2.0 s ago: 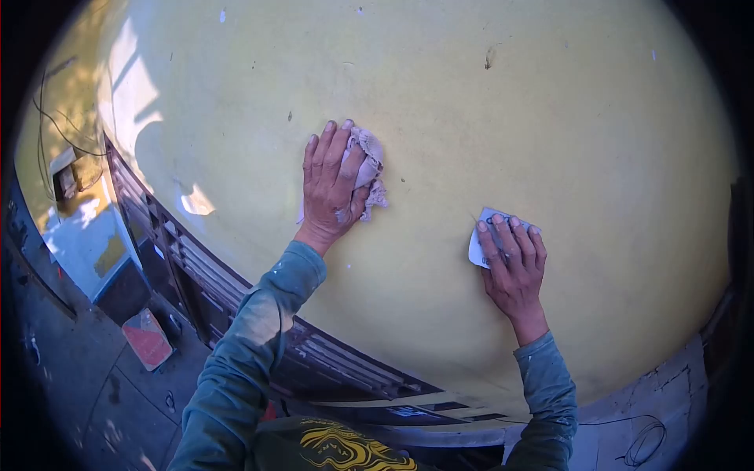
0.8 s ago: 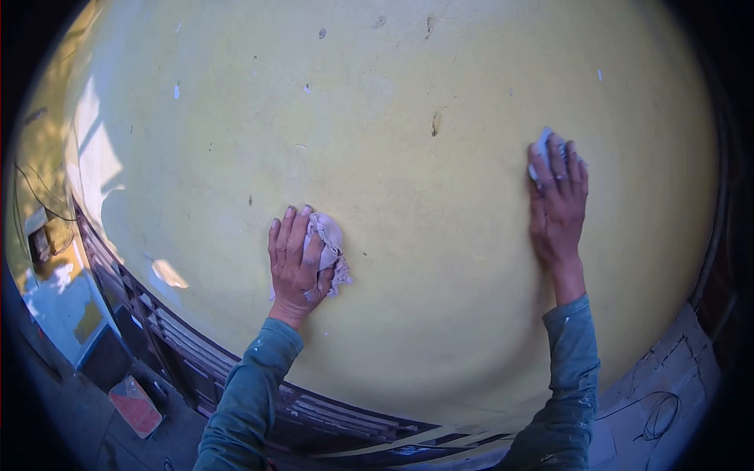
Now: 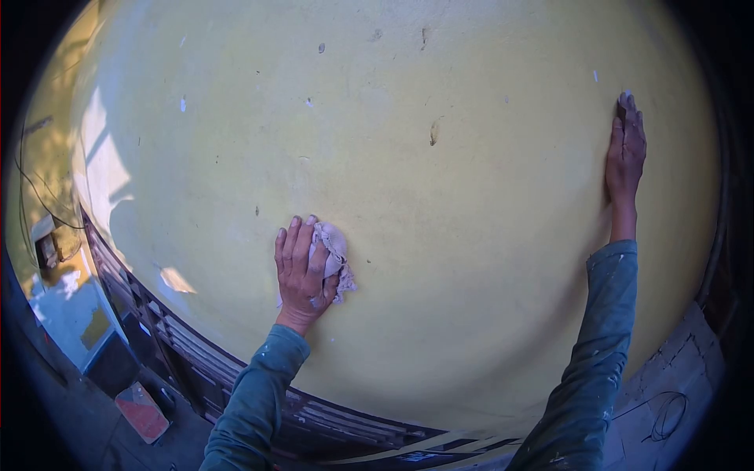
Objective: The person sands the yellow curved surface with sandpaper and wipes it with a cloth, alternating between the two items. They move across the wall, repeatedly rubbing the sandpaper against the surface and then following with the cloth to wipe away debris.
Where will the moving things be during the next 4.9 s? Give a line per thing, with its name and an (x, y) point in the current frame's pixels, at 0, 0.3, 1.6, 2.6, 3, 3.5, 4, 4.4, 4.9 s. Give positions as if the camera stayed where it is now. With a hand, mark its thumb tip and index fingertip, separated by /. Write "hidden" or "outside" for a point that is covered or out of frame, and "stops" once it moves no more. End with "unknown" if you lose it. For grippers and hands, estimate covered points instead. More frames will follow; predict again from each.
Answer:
sandpaper sheet with pale printed back: (623, 112) (490, 170) (581, 75) (513, 94) (382, 216) (377, 189) (355, 168) (401, 72) (408, 46)
right hand: (610, 123)/(614, 95) (494, 184)/(476, 151) (576, 98)/(575, 67) (511, 126)/(498, 86) (399, 237)/(364, 216) (393, 223)/(356, 204) (371, 193)/(338, 168) (398, 105)/(381, 66) (407, 79)/(388, 43)

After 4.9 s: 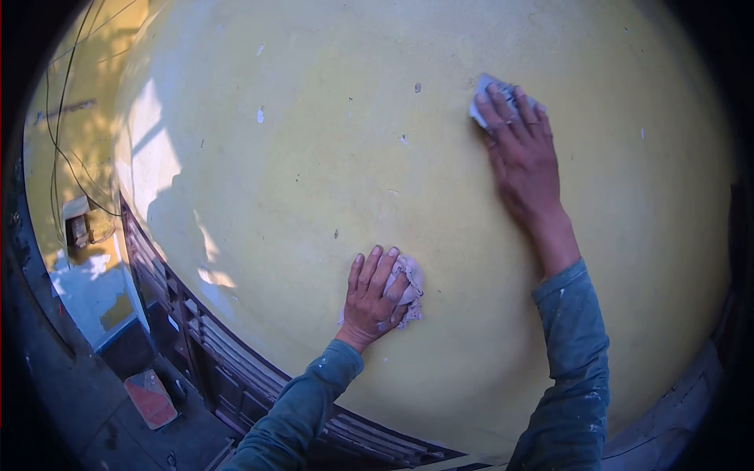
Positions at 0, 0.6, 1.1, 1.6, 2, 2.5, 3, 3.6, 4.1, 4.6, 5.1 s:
sandpaper sheet with pale printed back: (500, 104) (374, 204) (367, 183) (367, 187) (490, 42) (555, 7) outside (581, 10) (682, 150) (573, 13) (373, 93)
right hand: (495, 135)/(483, 98) (382, 237)/(357, 216) (380, 205)/(357, 181) (381, 218)/(354, 193) (479, 66)/(475, 35) (535, 17)/outside (552, 1)/outside (565, 16)/outside (674, 147)/(680, 135) (560, 22)/(562, 2) (382, 118)/(357, 97)

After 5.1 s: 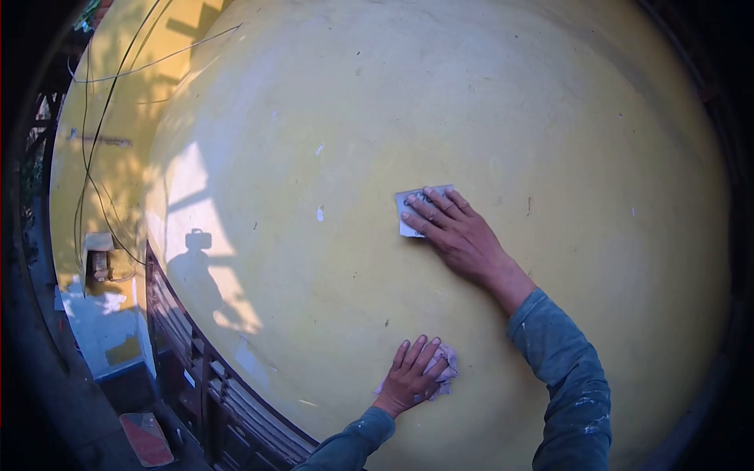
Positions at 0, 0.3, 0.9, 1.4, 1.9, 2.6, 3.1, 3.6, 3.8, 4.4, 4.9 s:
crumpled pale pink cloth: (438, 369) (437, 369) (435, 370) (433, 370) (432, 369) (408, 273) (582, 395) (349, 225) (338, 230) (592, 380) (362, 180)
sandpaper sheet with pale printed back: (423, 210) (462, 179) (444, 268) (512, 281) (547, 286) (588, 409) (579, 417) (584, 412) stops
right hand: (430, 232)/(410, 212) (463, 205)/(448, 177) (448, 297)/(428, 274) (508, 305)/(496, 282) (540, 308)/(534, 286) (575, 419)/(588, 403) (568, 422)/(579, 407) stops

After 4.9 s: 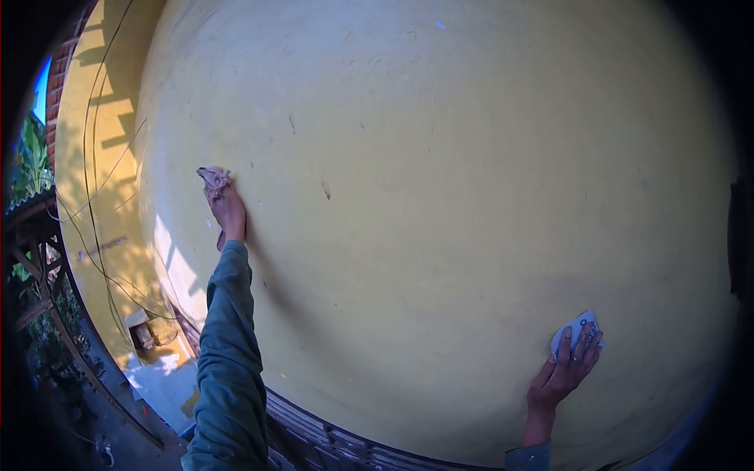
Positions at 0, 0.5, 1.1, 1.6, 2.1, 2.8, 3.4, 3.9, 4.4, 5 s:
crumpled pale pink cloth: (217, 184) (579, 188) (223, 140) (590, 87) (604, 68) (252, 69) (650, 74) (327, 9) (229, 209) (294, 338)
left hand: (223, 177)/(219, 167) (610, 219)/(627, 170) (232, 130)/(218, 124) (637, 106)/(629, 62) (631, 92)/(630, 55) (261, 54)/(248, 57) (671, 116)/(676, 102) outside (231, 200)/(220, 189) (305, 345)/(293, 331)
right hand: (559, 355)/(571, 328) (558, 355)/(567, 328) (555, 356)/(561, 330) (553, 357)/(558, 331) (552, 359)/(556, 333) (553, 361)/(558, 334) (551, 363)/(556, 335) (554, 362)/(559, 334) (556, 358)/(563, 331) (562, 346)/(575, 316)

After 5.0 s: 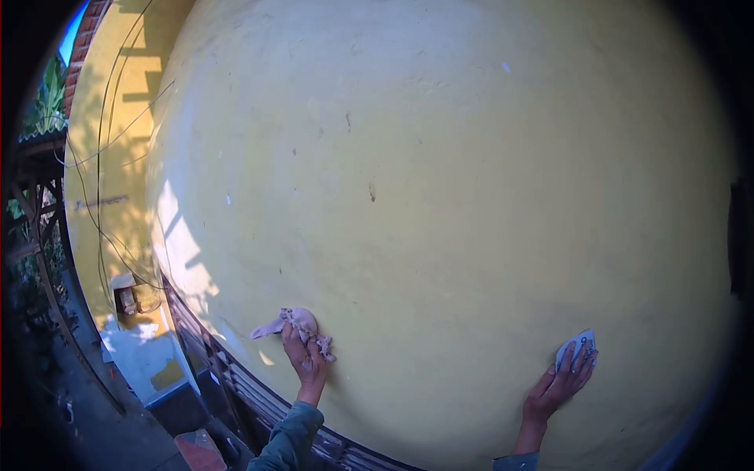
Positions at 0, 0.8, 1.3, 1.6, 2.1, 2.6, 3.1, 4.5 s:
crumpled pale pink cloth: (299, 329) (294, 331) (279, 367) (295, 399) (312, 415) (319, 417) (317, 416) (258, 374)
sandpaper sheet with pale printed back: (576, 352) (474, 216) (358, 212) (302, 328) (286, 322) (296, 330) (322, 256) (370, 255)
left hand: (308, 337)/(299, 322) (306, 346)/(295, 325) (282, 369)/(274, 354) (297, 398)/(284, 371) (314, 414)/(304, 381) (318, 418)/(308, 384) (316, 416)/(305, 381) (251, 370)/(242, 355)
right hand: (554, 366)/(569, 341) (467, 247)/(446, 212) (371, 237)/(341, 211) (313, 342)/(291, 331) (296, 337)/(277, 321) (306, 347)/(289, 330) (333, 273)/(319, 248) (363, 298)/(340, 275)

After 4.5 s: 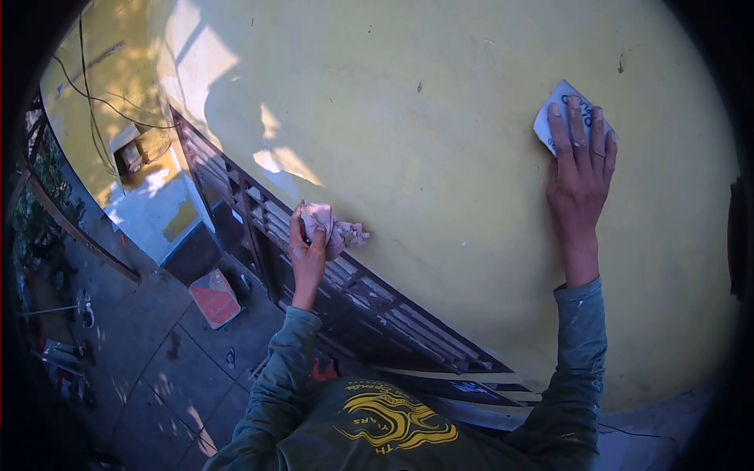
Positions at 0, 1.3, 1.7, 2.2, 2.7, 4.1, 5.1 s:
crumpled pale pink cloth: (329, 230) (408, 169) (409, 170) (410, 169) (412, 169) (488, 193) (486, 193)
sandpaper sheet with pale printed back: (571, 121) (481, 256) (500, 249) (499, 264) (508, 279) (598, 270) (568, 290)
left hand: (319, 227)/(303, 204) (432, 196)/(423, 157) (434, 194)/(425, 165) (434, 193)/(424, 160) (433, 192)/(424, 164) (509, 217)/(516, 190) (504, 220)/(515, 192)
right hand: (535, 164)/(522, 127) (489, 269)/(467, 251) (500, 267)/(485, 246) (503, 280)/(488, 262) (504, 293)/(494, 275) (588, 280)/(592, 259) (559, 298)/(557, 281)

